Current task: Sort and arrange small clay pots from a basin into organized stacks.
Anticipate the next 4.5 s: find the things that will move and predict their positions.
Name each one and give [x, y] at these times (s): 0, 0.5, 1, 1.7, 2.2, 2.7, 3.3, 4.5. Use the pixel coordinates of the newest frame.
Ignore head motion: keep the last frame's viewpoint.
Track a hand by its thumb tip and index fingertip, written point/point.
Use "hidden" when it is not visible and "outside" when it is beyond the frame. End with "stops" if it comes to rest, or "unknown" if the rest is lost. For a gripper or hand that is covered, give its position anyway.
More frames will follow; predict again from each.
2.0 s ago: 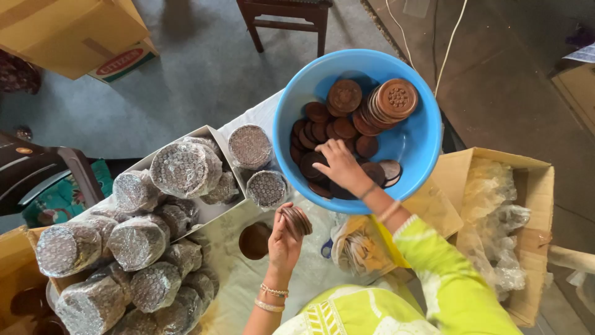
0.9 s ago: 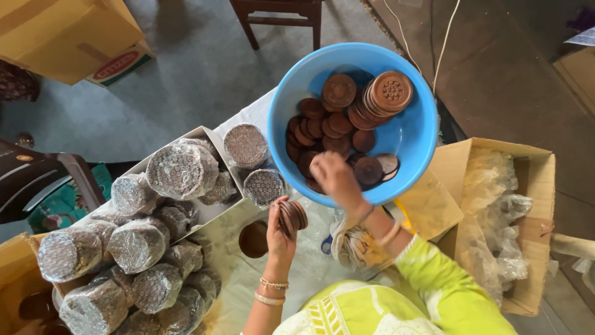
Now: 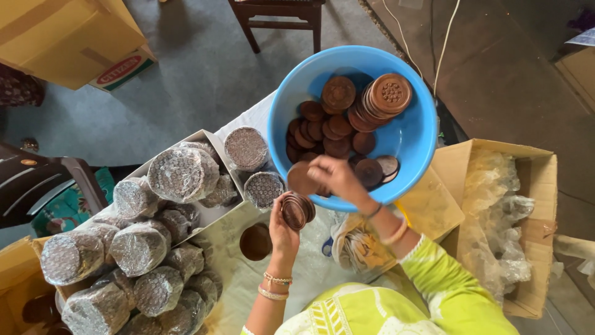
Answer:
stack of small clay lids: [297, 210] [295, 212] [295, 208] [294, 214] [297, 213] [296, 212] [290, 222] [292, 223]
small brown clay lid: hidden hidden hidden [313, 166] [313, 166] [326, 161] hidden hidden
left hand: [275, 201]/[288, 194] [278, 206]/[283, 195] [273, 200]/[286, 191] [272, 204]/[284, 195] [274, 203]/[287, 195] [273, 204]/[285, 193] [268, 215]/[280, 201] [270, 216]/[282, 202]
right hand: [311, 172]/[310, 171] [309, 165]/[313, 148] [314, 154]/[319, 152] [317, 170]/[312, 150] [322, 172]/[312, 151] [327, 155]/[330, 146] [306, 181]/[305, 178] [323, 166]/[319, 150]

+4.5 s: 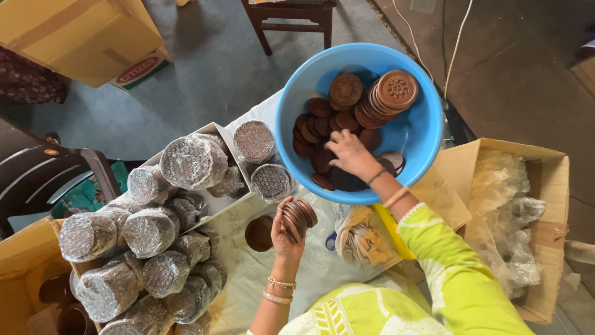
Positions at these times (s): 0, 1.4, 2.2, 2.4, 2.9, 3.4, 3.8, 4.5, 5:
wider plain clay lid: hidden hidden hidden hidden hidden hidden [342, 158] [342, 95] [340, 93]
right hand: [331, 164]/[327, 148] [319, 202]/[321, 195] [318, 168]/[320, 157] [328, 170]/[323, 150] [337, 197]/[340, 194] [341, 218]/[335, 213] [351, 161]/[353, 161] [354, 84]/[348, 82] [338, 110]/[327, 90]

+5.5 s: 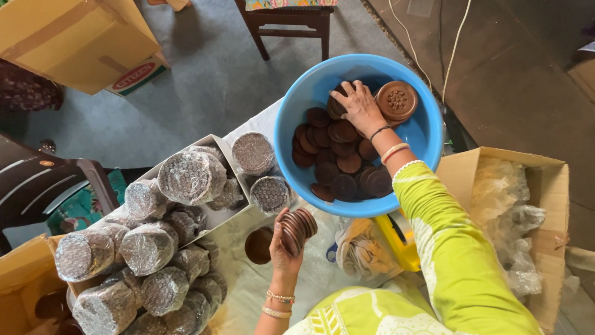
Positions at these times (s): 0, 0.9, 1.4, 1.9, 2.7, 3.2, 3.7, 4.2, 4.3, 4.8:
small brown clay lid: hidden hidden hidden hidden hidden [325, 148] [333, 179] stops
right hand: [343, 116]/[330, 92] [331, 129]/[331, 123] [342, 139]/[332, 124] [343, 152]/[342, 141] [315, 149]/[305, 132] [328, 145]/[329, 144] [342, 167]/[341, 169] [317, 141]/[310, 119] [317, 143]/[312, 121] [321, 142]/[319, 127]

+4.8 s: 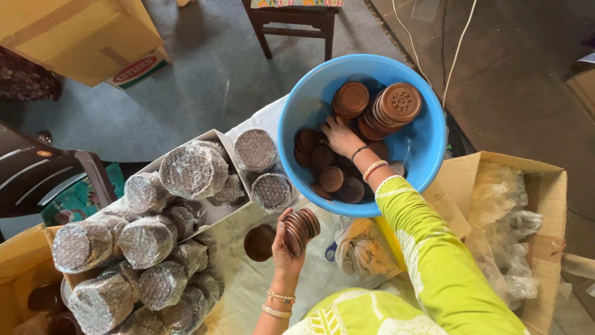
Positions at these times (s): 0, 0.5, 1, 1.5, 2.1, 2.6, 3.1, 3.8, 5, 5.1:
stack of small clay lids: [301, 230] [301, 230] [302, 229] [302, 229] [298, 232] [294, 241] [291, 252] [282, 254] stops
small brown clay lid: hidden hidden [354, 170] [387, 191] hidden hidden hidden hidden hidden hidden
small brown clay lid: hidden hidden hidden hidden hidden [316, 145] [333, 151] hidden hidden hidden
left hand: [281, 224]/[290, 208] [281, 223]/[290, 209] [281, 222]/[290, 208] [281, 222]/[290, 208] [277, 226]/[286, 210] [272, 237]/[280, 220] [269, 246]/[279, 229] [263, 248]/[270, 234] [268, 249]/[274, 235] [267, 250]/[272, 236]
right hand: [322, 141]/[320, 126] [331, 147]/[331, 132] [355, 178]/[354, 168] [397, 196]/[386, 184] [309, 164]/[299, 129] [311, 154]/[311, 145] [339, 146]/[342, 144] [372, 180]/[377, 167] [388, 167]/[395, 160] [368, 168]/[376, 160]

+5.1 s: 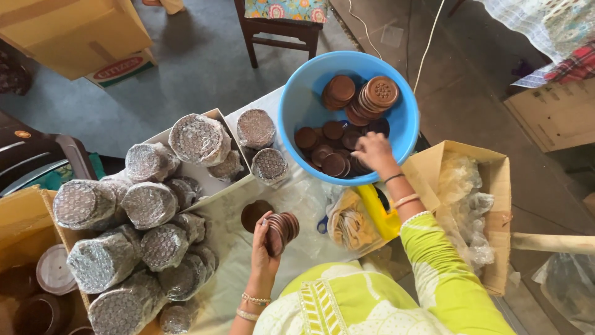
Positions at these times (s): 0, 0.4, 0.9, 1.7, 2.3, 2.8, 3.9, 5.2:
stack of small clay lids: [282, 232] [284, 225] [287, 220] [297, 214] [293, 201] stops
small brown clay lid: hidden [337, 162] [287, 225] hidden hidden hidden hidden hidden
left hand: [265, 224]/[269, 212] [267, 215]/[270, 208] [268, 209]/[280, 201] [293, 219]/[287, 195] [290, 205]/[280, 186] [296, 202]/[285, 183] [284, 205]/[281, 183] [285, 207]/[282, 187]
right hand: [353, 156]/[361, 149] [338, 160]/[340, 151] [289, 217]/[288, 205] [315, 174]/[311, 166] [315, 134]/[316, 123] [314, 131]/[310, 126] [304, 180]/[296, 172] [369, 147]/[368, 148]

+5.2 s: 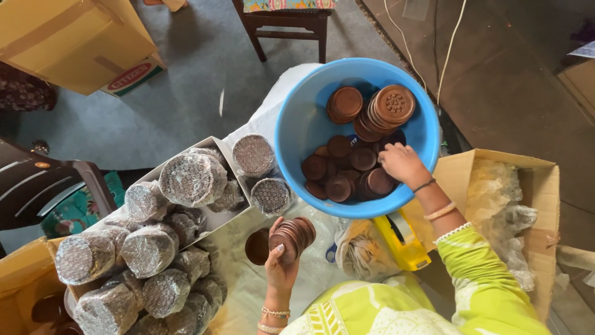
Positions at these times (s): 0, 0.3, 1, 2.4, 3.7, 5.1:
stack of small clay lids: [292, 238] [294, 239] [295, 238] [294, 246] [292, 237] [315, 131]
left hand: [281, 248]/[280, 218] [282, 249]/[282, 218] [285, 248]/[284, 217] [280, 259]/[282, 224] [282, 246]/[284, 214] [320, 125]/[307, 117]
right hand: [383, 160]/[381, 160] [340, 158]/[332, 140] [344, 150]/[334, 139] [306, 200]/[304, 202] [380, 176]/[388, 168] [324, 138]/[333, 123]

